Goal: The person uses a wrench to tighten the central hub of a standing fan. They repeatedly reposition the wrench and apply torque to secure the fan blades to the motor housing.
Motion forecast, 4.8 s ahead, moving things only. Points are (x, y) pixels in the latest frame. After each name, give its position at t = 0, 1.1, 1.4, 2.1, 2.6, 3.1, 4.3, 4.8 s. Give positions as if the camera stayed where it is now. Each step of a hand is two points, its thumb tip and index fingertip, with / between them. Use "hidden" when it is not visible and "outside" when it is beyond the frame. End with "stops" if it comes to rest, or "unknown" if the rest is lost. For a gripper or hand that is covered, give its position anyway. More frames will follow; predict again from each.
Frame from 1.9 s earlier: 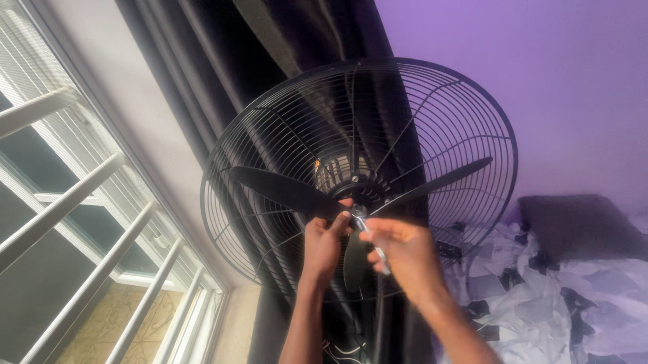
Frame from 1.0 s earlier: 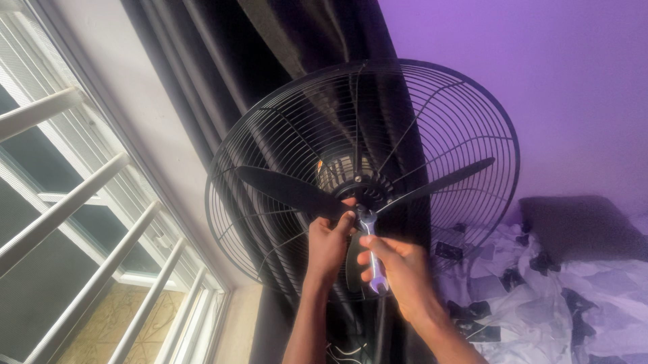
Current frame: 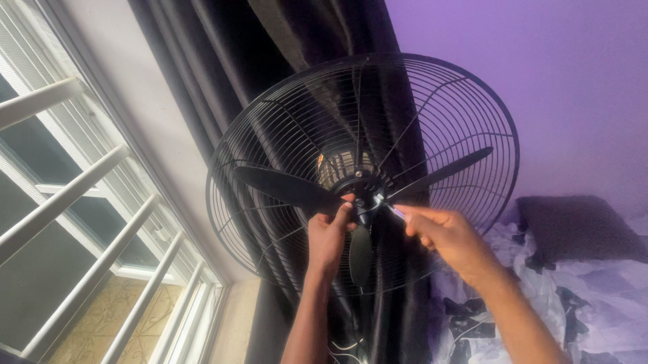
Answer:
silver open-end wrench: (400, 214) (402, 212) (380, 246) (356, 244) (358, 242) (391, 227) (400, 211) (361, 245)
right hand: (407, 219)/(396, 208) (402, 220)/(397, 205) (380, 232)/(371, 230) (358, 226)/(349, 228) (360, 220)/(353, 223) (388, 232)/(386, 212) (396, 218)/(393, 211) (360, 218)/(344, 230)

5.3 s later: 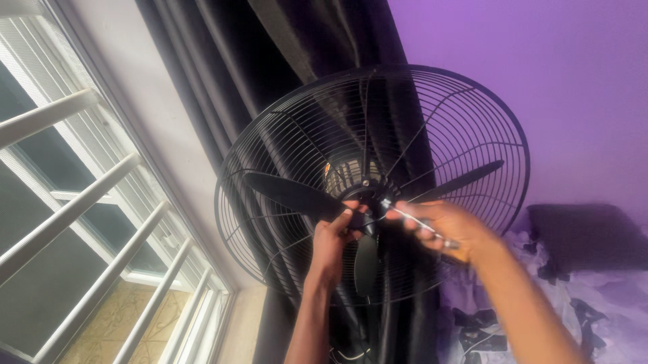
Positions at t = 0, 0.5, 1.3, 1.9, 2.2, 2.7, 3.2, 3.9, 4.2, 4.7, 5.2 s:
silver open-end wrench: (418, 222) (383, 245) (390, 243) (391, 252) (369, 251) (366, 248) (392, 231) (377, 229) (384, 216) (376, 252) (356, 243)
right hand: (402, 204)/(391, 216) (377, 242)/(376, 230) (380, 227)/(384, 218) (389, 239)/(384, 229) (370, 236)/(372, 225) (364, 226)/(376, 217) (394, 237)/(389, 220) (372, 230)/(374, 217) (389, 222)/(386, 207) (379, 228)/(371, 228) (362, 223)/(373, 212)

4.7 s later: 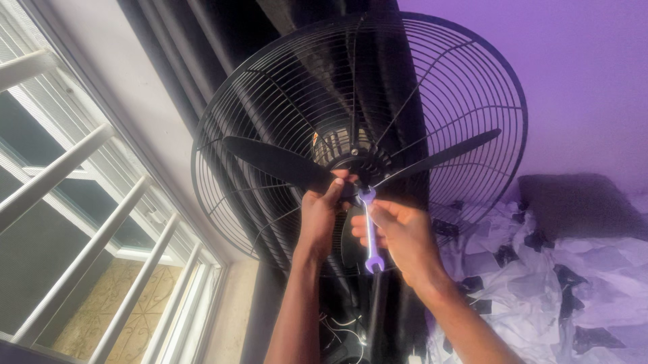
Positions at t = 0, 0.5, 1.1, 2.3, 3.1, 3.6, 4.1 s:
silver open-end wrench: (371, 230) (349, 220) (398, 208) (367, 216) (384, 214) (384, 231) (346, 224)
right hand: (374, 205)/(365, 205) (356, 200)/(368, 187) (385, 185)/(387, 184) (358, 192)/(353, 196) (369, 192)/(364, 203) (383, 203)/(362, 224) (353, 194)/(335, 215)

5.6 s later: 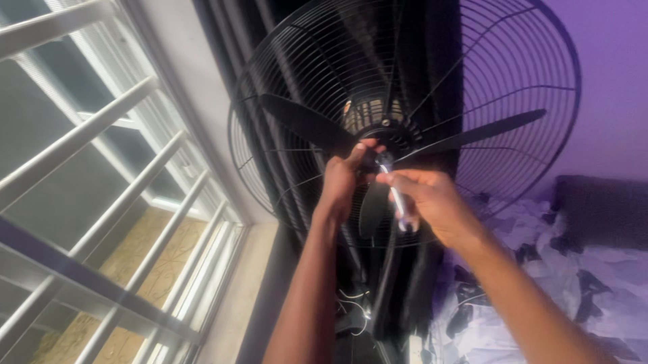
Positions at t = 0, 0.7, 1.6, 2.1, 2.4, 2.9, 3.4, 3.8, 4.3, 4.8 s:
silver open-end wrench: (396, 193) (388, 199) (400, 212) (365, 205) (367, 198) (436, 191) (382, 213) (386, 205) (387, 201) (397, 212)
left hand: (360, 144)/(377, 142) (363, 154)/(381, 151) (351, 155)/(368, 155) stops
right hand: (394, 176)/(379, 181) (386, 179)/(379, 188) (405, 195)/(383, 211) (371, 188)/(350, 199) (372, 179)/(353, 194) (422, 169)/(407, 194) (373, 187)/(354, 218) (378, 181)/(359, 206) (377, 176)/(371, 195) (398, 184)/(372, 206)

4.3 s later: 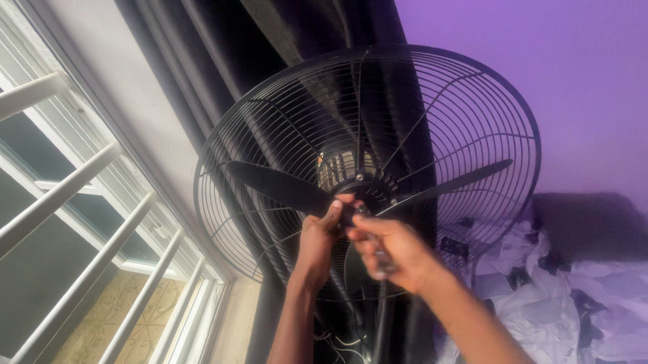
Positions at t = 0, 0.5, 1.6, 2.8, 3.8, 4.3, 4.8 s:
silver open-end wrench: (375, 243) (385, 255) (365, 244) (356, 251) (406, 248) (381, 243) (389, 238)
right hand: (362, 218)/(357, 238) (383, 226)/(359, 250) (363, 218)/(340, 238) (360, 226)/(341, 236) (392, 234)/(376, 236) (377, 224)/(357, 228) (379, 216)/(366, 229)

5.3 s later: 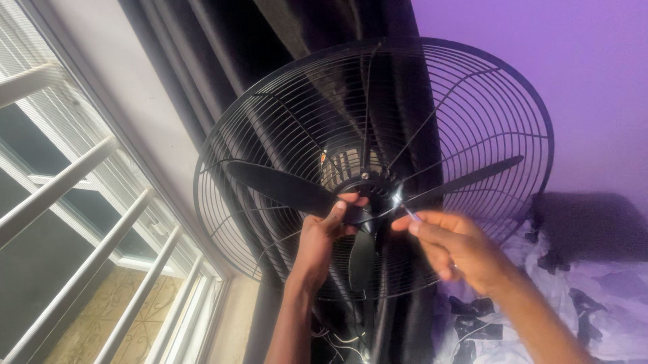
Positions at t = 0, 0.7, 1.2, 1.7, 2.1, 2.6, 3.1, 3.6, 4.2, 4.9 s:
silver open-end wrench: (421, 225) (362, 252) (399, 237) (386, 250) (391, 240) (397, 249) (357, 252) (398, 235) (377, 262) (369, 245)
right hand: (415, 223)/(397, 229) (363, 228)/(345, 241) (387, 220)/(362, 230) (379, 233)/(366, 234) (380, 222)/(370, 229) (395, 239)/(380, 251) (358, 232)/(346, 239) (389, 219)/(377, 234) (376, 239)/(356, 253) (369, 219)/(350, 228)

